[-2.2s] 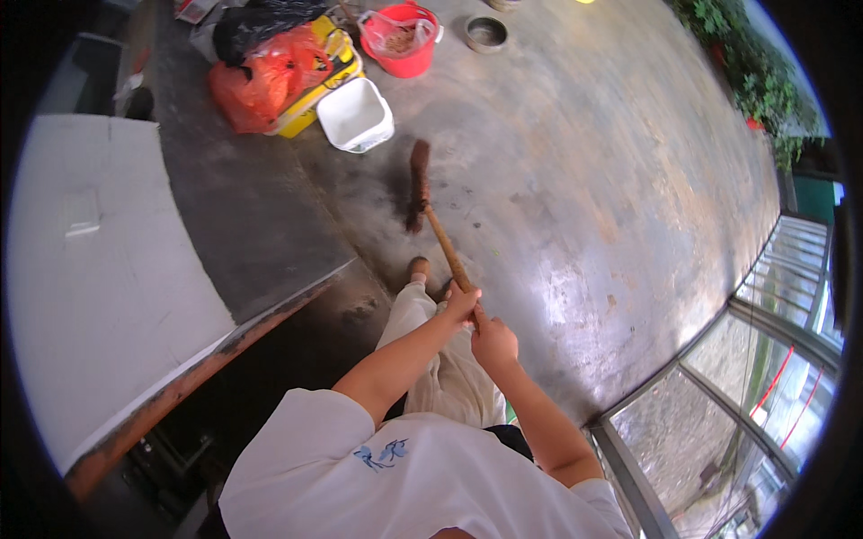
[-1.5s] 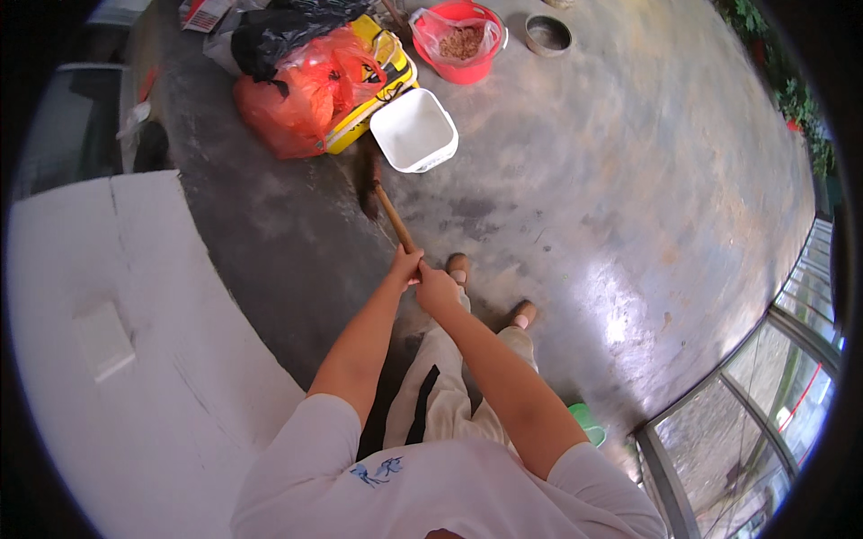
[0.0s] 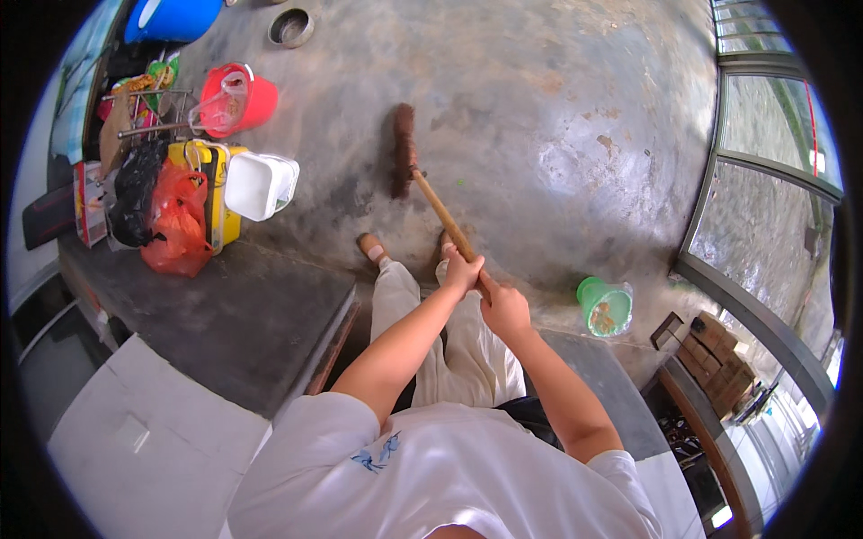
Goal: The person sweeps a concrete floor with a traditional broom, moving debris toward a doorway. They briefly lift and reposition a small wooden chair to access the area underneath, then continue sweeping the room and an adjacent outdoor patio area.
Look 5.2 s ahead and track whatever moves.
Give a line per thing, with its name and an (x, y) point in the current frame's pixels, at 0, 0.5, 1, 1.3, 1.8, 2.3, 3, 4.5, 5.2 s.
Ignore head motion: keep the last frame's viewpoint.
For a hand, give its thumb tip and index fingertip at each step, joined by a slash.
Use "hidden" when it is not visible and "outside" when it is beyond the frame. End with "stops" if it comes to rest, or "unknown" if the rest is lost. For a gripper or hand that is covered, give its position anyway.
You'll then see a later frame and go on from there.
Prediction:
wooden-handled broom with brown bristles: (431, 197) (459, 198) (460, 146) (452, 135) (519, 205) (500, 292) (524, 144) (544, 56) (560, 26)
left hand: (477, 258)/(455, 245) (503, 257)/(482, 248) (483, 225)/(461, 208) (464, 209)/(450, 192) (482, 256)/(477, 239) (438, 294)/(462, 281) (434, 85)/(469, 96) outside outside
right hand: (487, 298)/(481, 274) (509, 288)/(506, 272) (483, 261)/(487, 235) (455, 231)/(464, 217) (498, 245)/(490, 245) (464, 268)/(468, 276) (470, 112)/(473, 132) (501, 22)/(500, 39) outside/(515, 15)

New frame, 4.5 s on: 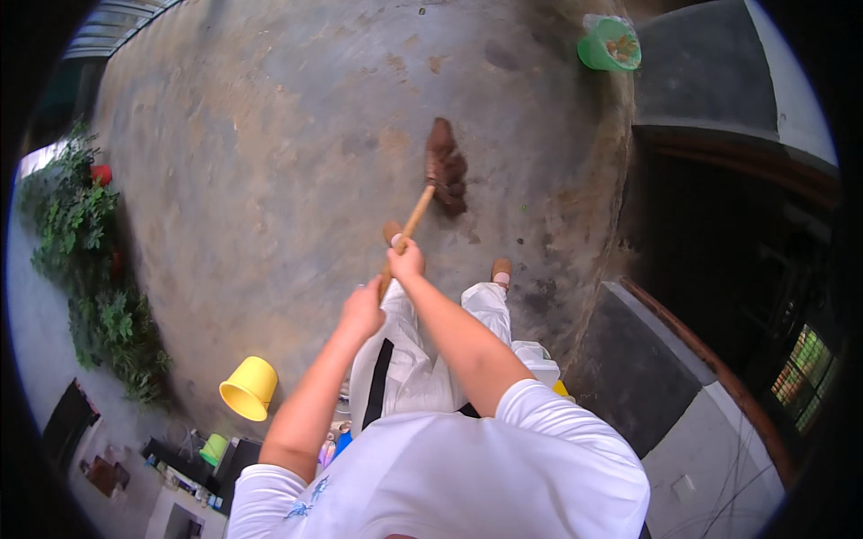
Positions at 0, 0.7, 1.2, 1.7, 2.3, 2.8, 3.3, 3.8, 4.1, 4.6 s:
wooden-handled broom with brown bristles: (422, 205) (374, 196) (426, 131) (390, 103) (442, 29) (366, 65) (283, 119) (355, 138) (300, 144) (348, 140)
left hand: (379, 309)/(380, 277) (329, 293)/(333, 262) (390, 248)/(386, 212) (381, 206)/(371, 174) (436, 86)/(424, 73) (347, 172)/(336, 146) (248, 212)/(251, 186) (282, 223)/(295, 197) (237, 236)/(248, 208) (273, 231)/(284, 207)
right hand: (391, 248)/(406, 240) (353, 238)/(368, 230) (403, 190)/(426, 176) (380, 174)/(394, 155) (425, 72)/(443, 61) (351, 146)/(371, 129) (271, 179)/(293, 165) (322, 190)/(348, 184) (271, 204)/(294, 196) (315, 197)/(343, 191)

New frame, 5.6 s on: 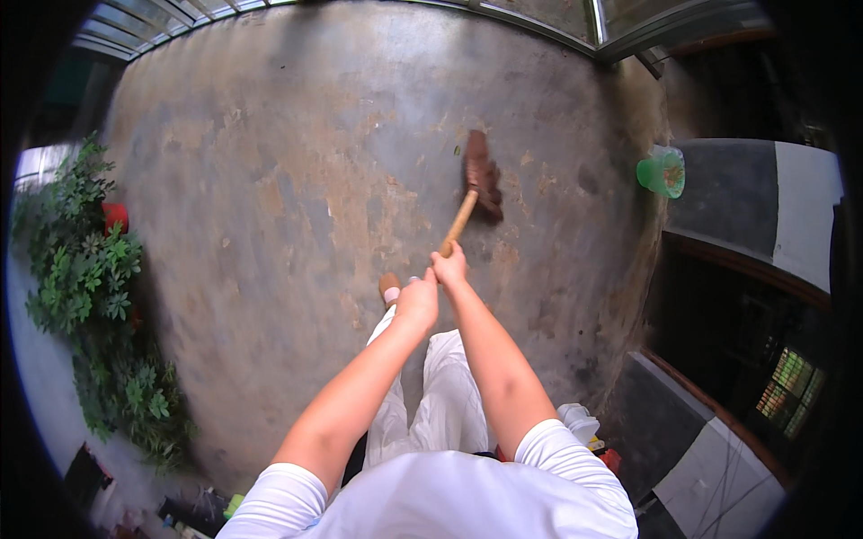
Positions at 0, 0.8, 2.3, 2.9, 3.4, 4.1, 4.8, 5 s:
wooden-handled broom with brown bristles: (468, 206) (429, 276) (596, 194) (591, 148) (624, 89) (590, 60) (617, 86) (596, 85)
left hand: (420, 293)/(424, 277) (374, 360)/(379, 341) (557, 275)/(564, 245) (565, 192)/(566, 174) (605, 122)/(603, 105) (609, 109)/(591, 90) (620, 128)/(612, 111) (615, 134)/(603, 113)
right hand: (430, 255)/(451, 243) (385, 320)/(405, 309) (544, 233)/(557, 231) (545, 173)/(554, 176) (582, 114)/(588, 123) (576, 96)/(580, 95) (595, 119)/(597, 120) (579, 127)/(580, 128)

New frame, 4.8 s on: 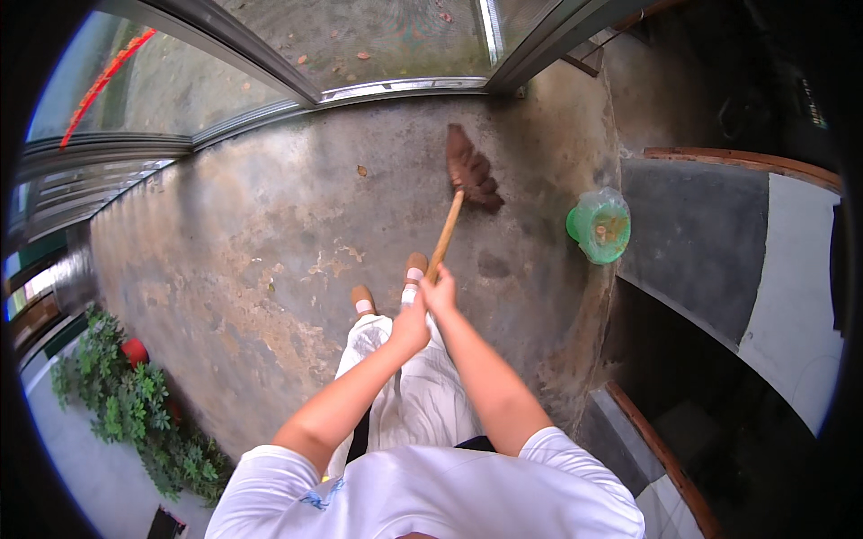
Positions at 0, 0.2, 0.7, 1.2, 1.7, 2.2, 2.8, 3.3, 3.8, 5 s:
wooden-handled broom with brown bristles: (454, 210) (404, 245) (380, 220) (274, 277) (241, 308) (234, 244) (204, 216) (222, 180) (216, 173) (144, 242)
left hand: (421, 322)/(419, 290) (385, 366)/(378, 333) (379, 336)/(368, 307) (302, 400)/(286, 372) (259, 394)/(251, 375) (238, 330)/(235, 312) (202, 309)/(199, 285) (215, 273)/(213, 250) (209, 281)/(204, 256) (146, 308)/(144, 292)
right hand: (421, 278)/(436, 264) (381, 323)/(397, 304) (378, 289)/(392, 271) (300, 355)/(311, 332) (268, 356)/(276, 338) (258, 290)/(273, 271) (228, 272)/(238, 250) (226, 241)/(240, 221) (220, 245)/(237, 223) (161, 280)/(169, 262)

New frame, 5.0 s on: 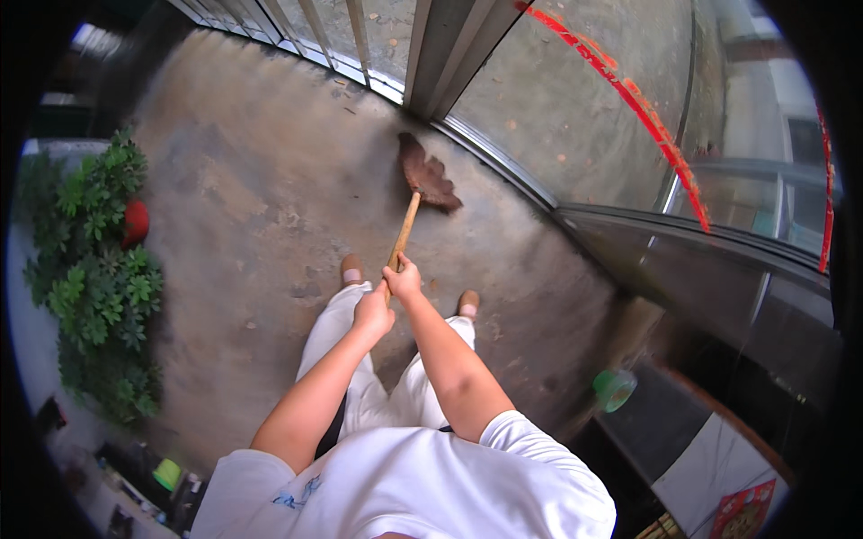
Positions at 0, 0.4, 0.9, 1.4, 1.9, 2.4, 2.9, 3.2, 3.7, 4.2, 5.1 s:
wooden-handled broom with brown bristles: (410, 214) (444, 247) (413, 278) (411, 358) (413, 403) (358, 367) (363, 399) (338, 389) (353, 412) (364, 440) (332, 437)
left hand: (388, 310)/(385, 281) (377, 324)/(385, 300) (337, 362)/(350, 333) (340, 396)/(356, 384) (330, 437)/(346, 427) (278, 400)/(292, 388) (275, 413)/(292, 405) (255, 397)/(273, 390) (256, 429)/(279, 422) (294, 450)/(308, 445) (263, 448)/(275, 442)
right hand: (388, 268)/(404, 253) (394, 290)/(413, 283) (354, 315)/(375, 306) (358, 358)/(372, 354) (350, 397)/(367, 392) (300, 366)/(318, 362) (303, 389)/(323, 389) (281, 375)/(295, 375) (288, 399)/(307, 400) (314, 426)/(327, 427) (282, 425)/(296, 421)

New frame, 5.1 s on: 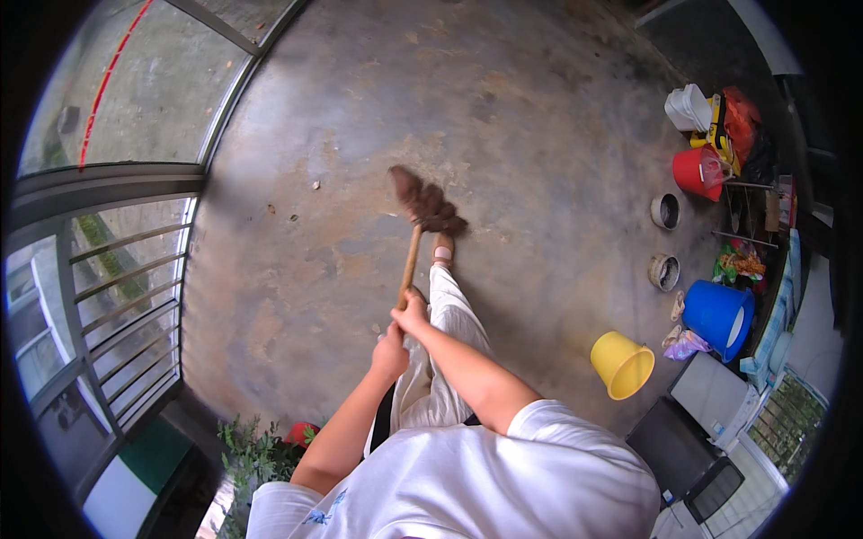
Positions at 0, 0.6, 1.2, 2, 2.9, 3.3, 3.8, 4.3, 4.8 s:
wooden-handled broom with brown bristles: (415, 243) (490, 224) (531, 232) (594, 219) (581, 146) (609, 106) (594, 111) (669, 104) (658, 109)
left hand: (400, 346)/(397, 326) (467, 334)/(466, 312) (512, 331)/(509, 305) (564, 292)/(565, 269) (576, 211)/(571, 196) (605, 169)/(601, 149) (621, 173)/(605, 151) (671, 146)/(666, 133) (677, 154)/(668, 139)
right hand: (393, 310)/(405, 290) (462, 288)/(479, 268) (493, 291)/(504, 276) (552, 258)/(558, 252) (547, 191)/(550, 187) (579, 150)/(583, 149) (575, 155)/(574, 152) (652, 131)/(652, 130) (640, 139)/(640, 140)

